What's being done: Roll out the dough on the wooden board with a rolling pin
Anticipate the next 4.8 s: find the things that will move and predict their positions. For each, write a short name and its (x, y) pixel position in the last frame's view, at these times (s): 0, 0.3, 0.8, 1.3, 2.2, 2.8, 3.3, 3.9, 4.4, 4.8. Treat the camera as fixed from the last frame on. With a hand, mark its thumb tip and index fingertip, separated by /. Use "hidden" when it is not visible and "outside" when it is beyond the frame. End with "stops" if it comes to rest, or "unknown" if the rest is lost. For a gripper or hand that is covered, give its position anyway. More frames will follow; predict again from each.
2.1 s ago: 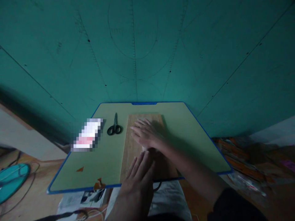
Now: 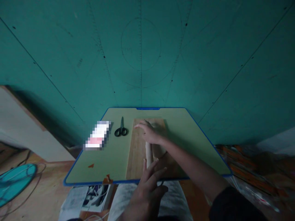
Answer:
wooden rolling pin: (149, 150) (155, 149) (160, 148) (167, 145) (159, 150) (167, 154) (166, 147) (125, 133) (138, 133) (145, 127)
left hand: (161, 187)/(167, 186) (165, 189)/(171, 192) (168, 185)/(181, 173) (179, 186)/(188, 179) (154, 164)/(153, 144) (162, 173)/(164, 156) (153, 168)/(159, 154) (126, 149)/(121, 143) (133, 147)/(134, 139) (139, 135)/(142, 132)
right hand: (145, 135)/(133, 129) (146, 130)/(142, 127) (151, 131)/(148, 126) (162, 131)/(157, 125) (158, 130)/(157, 124) (171, 141)/(167, 132) (177, 138)/(175, 128) (155, 160)/(154, 141) (147, 156)/(145, 139) (148, 153)/(148, 139)

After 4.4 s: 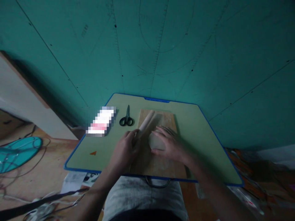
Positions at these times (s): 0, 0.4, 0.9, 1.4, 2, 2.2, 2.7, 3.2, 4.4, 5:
wooden rolling pin: (144, 125) (151, 119) (151, 120) (151, 121) (151, 120) (151, 120) (152, 120) (152, 120) (150, 123) (150, 123)
left hand: (138, 139)/(139, 131) (146, 127)/(149, 125) (147, 140)/(149, 140) (148, 140)/(149, 141) (148, 139)/(149, 140) (147, 140)/(148, 141) (150, 145)/(151, 144) (150, 144)/(151, 145) (144, 114)/(143, 116) (141, 117)/(139, 118)
right hand: (152, 150)/(151, 132) (153, 148)/(154, 132) (151, 148)/(153, 133) (151, 149)/(153, 133) (151, 148)/(153, 133) (152, 148)/(154, 132) (152, 148)/(153, 132) (152, 148)/(153, 132) (162, 136)/(158, 131) (167, 132)/(163, 130)

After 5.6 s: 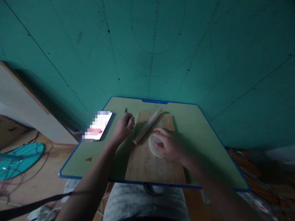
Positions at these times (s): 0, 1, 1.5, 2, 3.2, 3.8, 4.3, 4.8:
left hand: (133, 118)/(132, 121) (133, 119)/(132, 121) (129, 118)/(129, 119) (126, 116)/(126, 120) (132, 118)/(130, 119) (134, 117)/(131, 117) (129, 117)/(129, 115) (129, 117)/(130, 117)
right hand: (154, 141)/(150, 137) (181, 119)/(180, 121) (224, 122)/(221, 125) (233, 123)/(229, 125) (220, 120)/(215, 122) (217, 120)/(211, 122) (214, 120)/(209, 122) (211, 119)/(206, 121)

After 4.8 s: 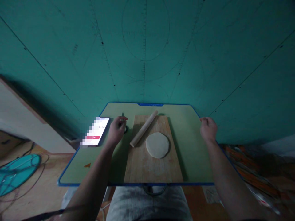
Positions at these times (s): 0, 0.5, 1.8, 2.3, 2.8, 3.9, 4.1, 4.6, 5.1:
wooden rolling pin: (144, 128) (144, 128) (144, 128) (144, 128) (144, 128) (144, 128) (144, 128) (144, 128) (153, 124)
left hand: (125, 121)/(127, 120) (127, 119)/(126, 119) (128, 121)/(128, 123) (129, 122)/(128, 123) (130, 122)/(128, 124) (130, 123)/(127, 127) (129, 120)/(127, 129) (129, 120)/(126, 122) (128, 120)/(125, 123)
right hand: (203, 118)/(199, 120) (201, 118)/(197, 120) (198, 118)/(195, 121) (198, 117)/(195, 121) (197, 117)/(194, 121) (190, 119)/(189, 121) (167, 123)/(164, 120) (150, 126)/(143, 124) (158, 126)/(157, 124)

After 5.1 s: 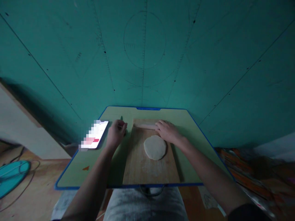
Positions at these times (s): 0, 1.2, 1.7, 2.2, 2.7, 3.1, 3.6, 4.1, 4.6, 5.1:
wooden rolling pin: (151, 127) hidden (180, 129) stops
flat round piece of dough: (155, 147) (156, 145) (153, 144) (148, 150) stops
left hand: (127, 124)/(124, 126) (161, 154)/(162, 142) (157, 149)/(156, 140) (143, 149)/(142, 139) (145, 150)/(142, 140) (145, 150)/(142, 142) (142, 150)/(141, 144) (142, 149)/(140, 142) (142, 150)/(141, 144) (143, 153)/(141, 144)

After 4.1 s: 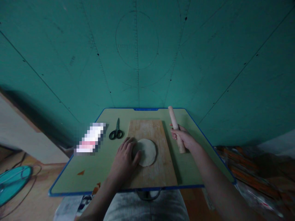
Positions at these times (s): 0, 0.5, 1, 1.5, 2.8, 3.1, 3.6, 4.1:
wooden rolling pin: (177, 130) (177, 129) (176, 129) hidden (177, 130) (177, 130) (159, 130) (145, 148)
left hand: (139, 151)/(137, 144) (139, 152)/(138, 146) (140, 155)/(138, 146) (139, 155)/(138, 145) (139, 155)/(138, 146) (142, 159)/(138, 143) (132, 149)/(127, 136) (128, 146)/(126, 140)

